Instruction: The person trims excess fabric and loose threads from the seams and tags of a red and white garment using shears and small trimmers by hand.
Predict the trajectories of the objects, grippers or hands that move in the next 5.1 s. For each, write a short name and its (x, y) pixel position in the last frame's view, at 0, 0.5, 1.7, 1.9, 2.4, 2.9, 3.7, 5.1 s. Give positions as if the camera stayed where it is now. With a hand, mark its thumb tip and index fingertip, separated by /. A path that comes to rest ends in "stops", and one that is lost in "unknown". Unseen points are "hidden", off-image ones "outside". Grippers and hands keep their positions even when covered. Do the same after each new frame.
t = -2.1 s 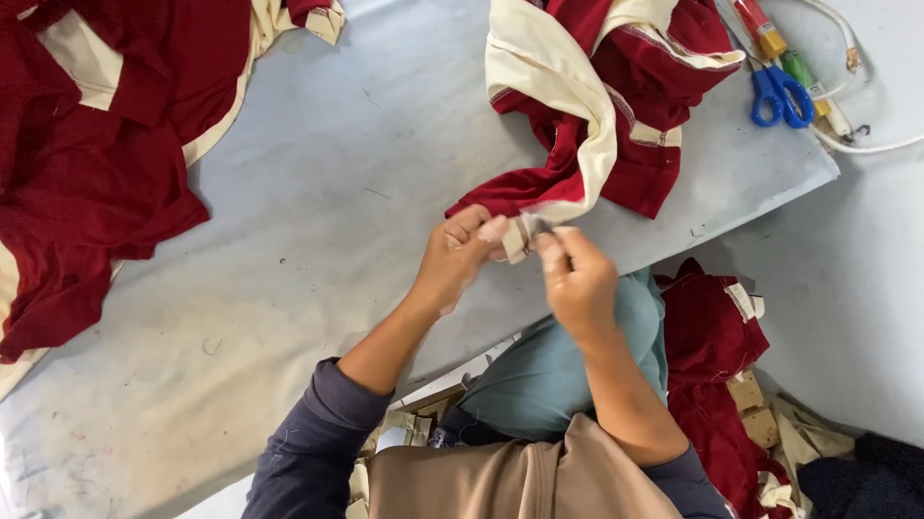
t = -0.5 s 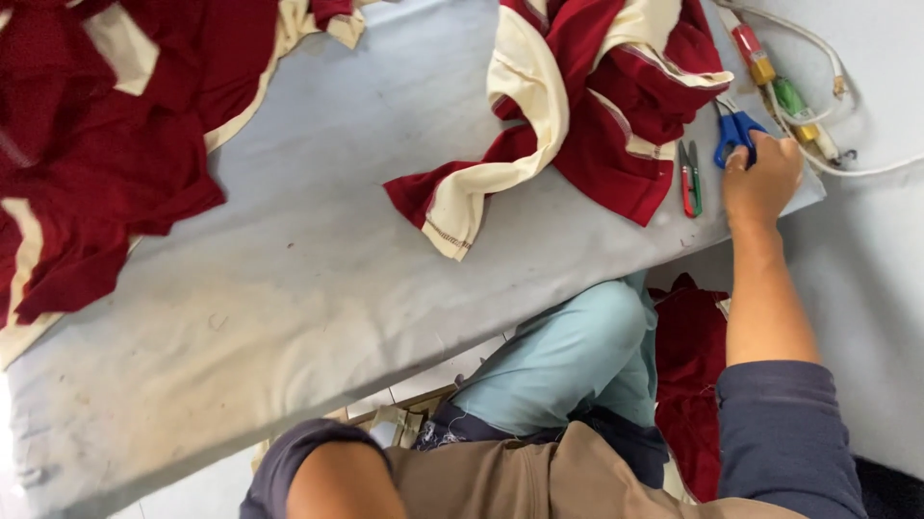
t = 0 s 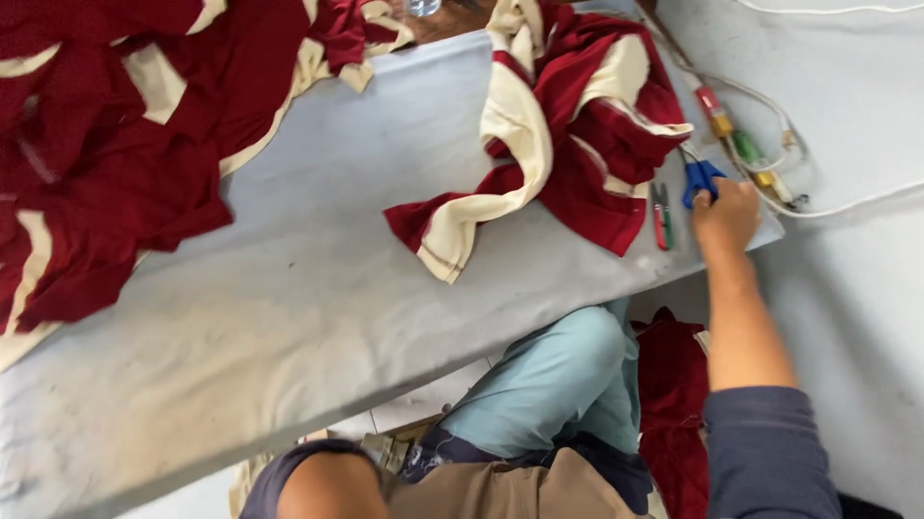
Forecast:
red and cream long-sleeved garment: (577, 137) (577, 137) (614, 145) (618, 148) (618, 147) (621, 149) (625, 148) (613, 156)
blue-handled shears: (696, 169) (747, 239) (574, 310) (580, 306) (576, 303) (568, 298) (572, 301) (587, 311)
right hand: (713, 194)/(723, 184) (742, 260)/(735, 251) (554, 364)/(596, 335) (574, 354)/(602, 333) (585, 350)/(602, 337) (570, 344)/(592, 335) (554, 348)/(586, 334) (565, 361)/(594, 352)

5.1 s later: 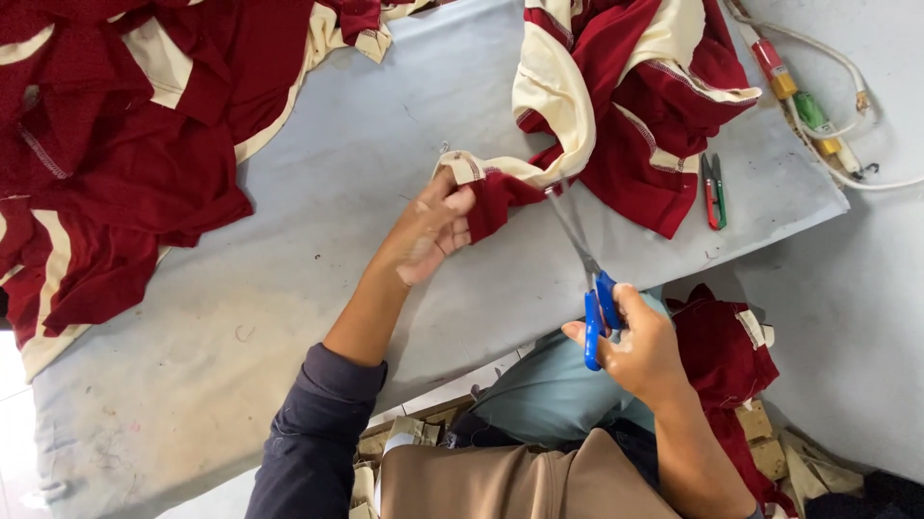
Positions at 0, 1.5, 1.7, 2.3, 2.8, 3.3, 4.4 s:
blue-handled shears: (593, 275) (588, 278) (594, 269) (600, 280) (591, 269) (595, 274) (602, 320)
left hand: (475, 182)/(470, 175) (497, 216)/(493, 205) (509, 222)/(506, 197) (509, 222)/(507, 198) (514, 234)/(509, 206) (521, 233)/(513, 205) (520, 243)/(517, 218)
right hand: (573, 328)/(602, 317) (600, 327)/(621, 308) (596, 325)/(624, 310) (613, 332)/(634, 314) (598, 322)/(625, 308) (607, 315)/(629, 307) (612, 348)/(636, 338)

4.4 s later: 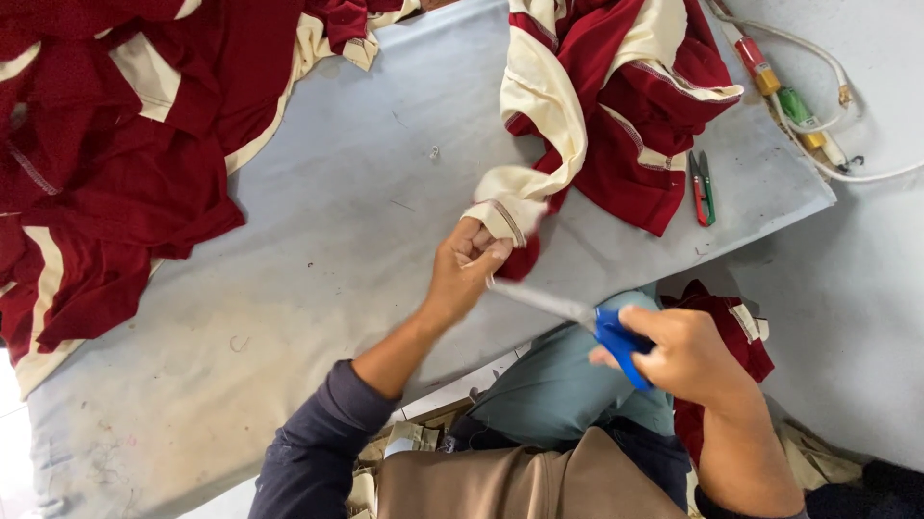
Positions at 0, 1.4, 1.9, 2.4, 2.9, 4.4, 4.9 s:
red and cream long-sleeved garment: (606, 104) (478, 180) (498, 107) (510, 137) (495, 134) (457, 112) (441, 95)
blue-handled shears: (595, 320) (694, 162) (779, 103) (794, 142) (720, 206) (568, 206) (566, 229)
left hand: (511, 246)/(507, 222) (427, 182)/(385, 125) outside (454, 47)/(447, 30) (370, 26)/outside (517, 240)/(525, 224) (468, 133)/(465, 109)
right hand: (606, 348)/(630, 337) (646, 172)/(676, 160) (676, 175)/(690, 161) (696, 163)/(705, 160) (652, 230)/(667, 227) (564, 254)/(581, 240) (542, 273)/(565, 267)

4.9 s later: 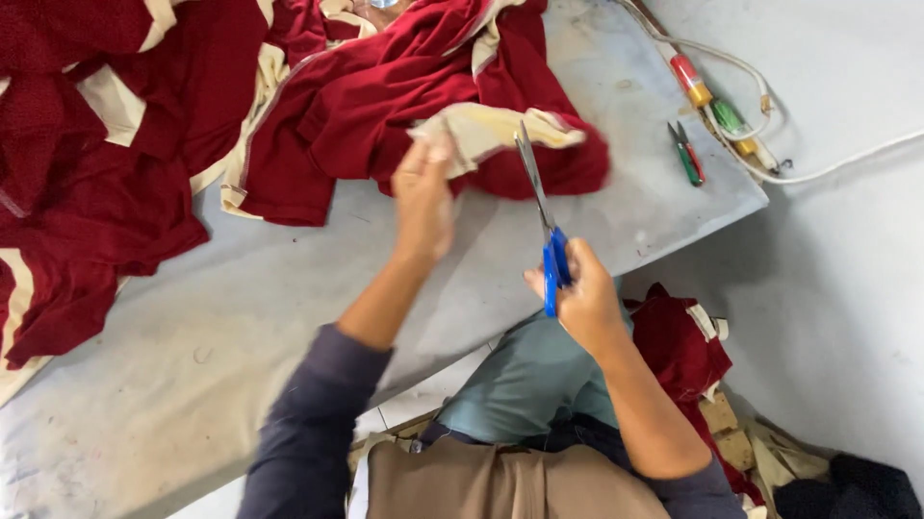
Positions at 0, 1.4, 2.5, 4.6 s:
red and cream long-sleeved garment: (426, 108) (430, 112) (432, 114) (370, 192)
blue-handled shears: (550, 234) (534, 260) (551, 262) (649, 115)
left hand: (453, 144)/(449, 121) (465, 238)/(460, 204) (474, 255)/(473, 244) (8, 297)/(1, 278)
right hand: (529, 277)/(551, 270) (540, 307)/(569, 288) (568, 301)/(582, 287) (480, 248)/(479, 252)

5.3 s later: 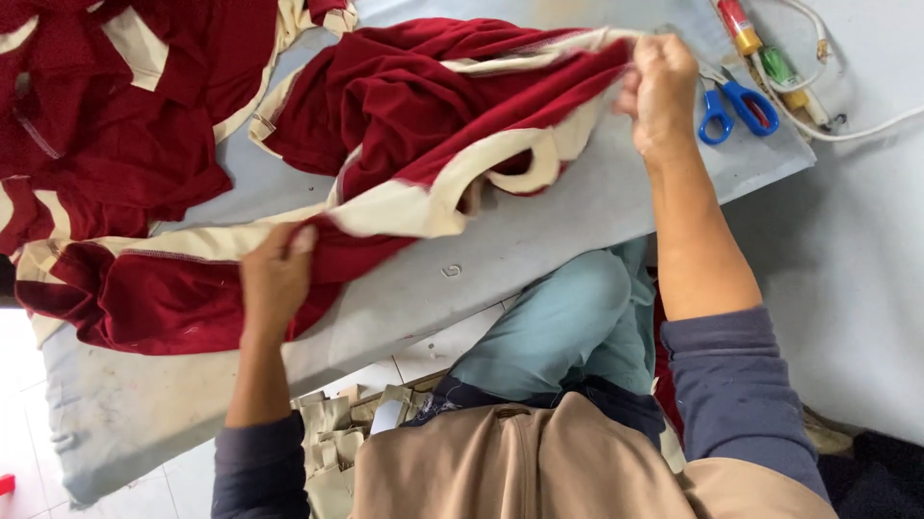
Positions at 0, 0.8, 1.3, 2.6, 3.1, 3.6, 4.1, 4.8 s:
red and cream long-sleeved garment: (390, 166) (409, 169) (396, 181) (402, 168) (411, 168) (413, 175) (413, 169) (431, 175)
small red and green thread snips: hidden hidden hidden (624, 160) (501, 213) (511, 216) (627, 218) (632, 204)
left hand: (299, 232)/(304, 228) (315, 248)/(313, 226) (319, 249)/(318, 226) (416, 185)/(423, 167) (453, 194)/(456, 188) (463, 217)/(477, 194) (432, 185)/(434, 163) (548, 233)/(539, 213)
right hand: (633, 44)/(633, 41) (746, 106)/(751, 102) (794, 85)/(770, 94) (614, 166)/(596, 154) (469, 213)/(471, 200) (482, 216)/(481, 213) (601, 220)/(586, 213) (609, 214)/(630, 198)

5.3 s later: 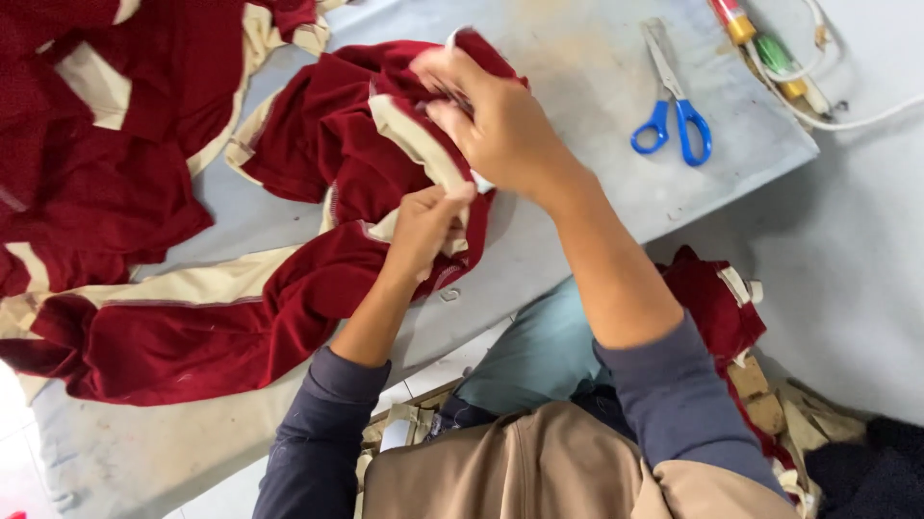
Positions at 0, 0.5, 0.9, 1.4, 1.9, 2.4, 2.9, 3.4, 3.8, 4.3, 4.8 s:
red and cream long-sleeved garment: (361, 195) (384, 191) stops
small red and green thread snips: (453, 98) (562, 249) (540, 297) (586, 238) (591, 234) (545, 286) (548, 258) (548, 257) (547, 268) (558, 265) (552, 258)
left hand: (474, 193)/(449, 223) (500, 233)/(506, 230) (499, 226)/(504, 224) (510, 240)/(480, 191) (512, 250)/(523, 215) (514, 251)/(523, 215) (504, 250)/(511, 214) (511, 255)/(514, 211) (508, 247)/(513, 206) stops
right hand: (448, 106)/(436, 88) (527, 246)/(530, 246) (514, 297)/(493, 272) (542, 227)/(551, 214) (547, 222)/(554, 220) (518, 289)/(513, 288) (541, 265)/(549, 253) (541, 262)/(548, 251) (526, 255)/(527, 250) (542, 272)/(545, 264) (535, 258)/(549, 252)

